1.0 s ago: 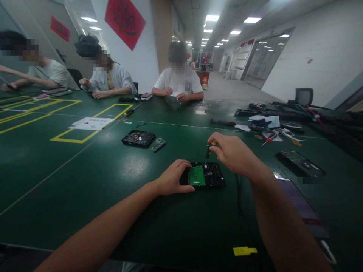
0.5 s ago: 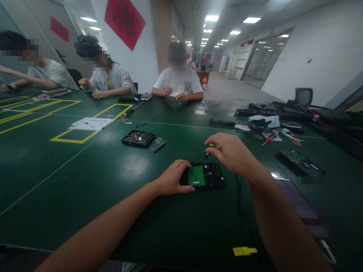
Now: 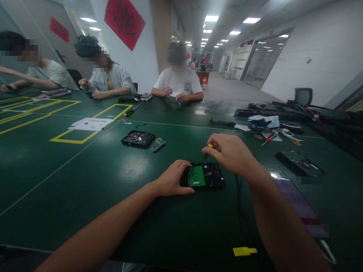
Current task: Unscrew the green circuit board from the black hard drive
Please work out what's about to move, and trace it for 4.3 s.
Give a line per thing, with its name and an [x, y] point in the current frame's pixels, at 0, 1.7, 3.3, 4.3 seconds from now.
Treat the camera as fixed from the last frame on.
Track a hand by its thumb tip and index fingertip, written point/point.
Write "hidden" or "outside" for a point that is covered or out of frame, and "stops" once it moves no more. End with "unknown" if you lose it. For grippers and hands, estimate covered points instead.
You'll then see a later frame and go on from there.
right hand: [205, 148]/[210, 147] [207, 142]/[205, 141] [205, 142]/[205, 141] [204, 140]/[207, 139]

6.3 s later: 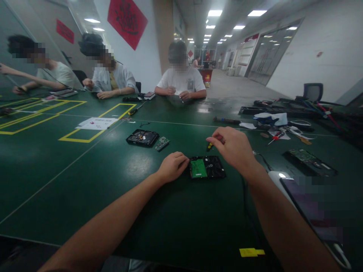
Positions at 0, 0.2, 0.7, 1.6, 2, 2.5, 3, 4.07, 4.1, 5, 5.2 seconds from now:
left hand: [189, 161]/[188, 164] [189, 160]/[188, 164] [188, 160]/[188, 164] [184, 160]/[191, 160] [185, 159]/[191, 158] [188, 161]/[189, 161] [188, 162]/[189, 162] [186, 162]/[188, 163] [187, 162]/[188, 163] [189, 160]/[190, 161] [194, 167]/[193, 158]
right hand: [209, 137]/[213, 140] [210, 138]/[211, 139] [212, 138]/[208, 138] [212, 137]/[211, 138] [211, 137]/[206, 137] stops

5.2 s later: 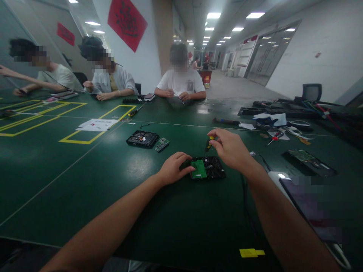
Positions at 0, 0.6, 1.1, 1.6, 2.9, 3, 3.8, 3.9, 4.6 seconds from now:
left hand: [194, 168]/[193, 160] [196, 185]/[199, 163] [195, 184]/[200, 166] stops

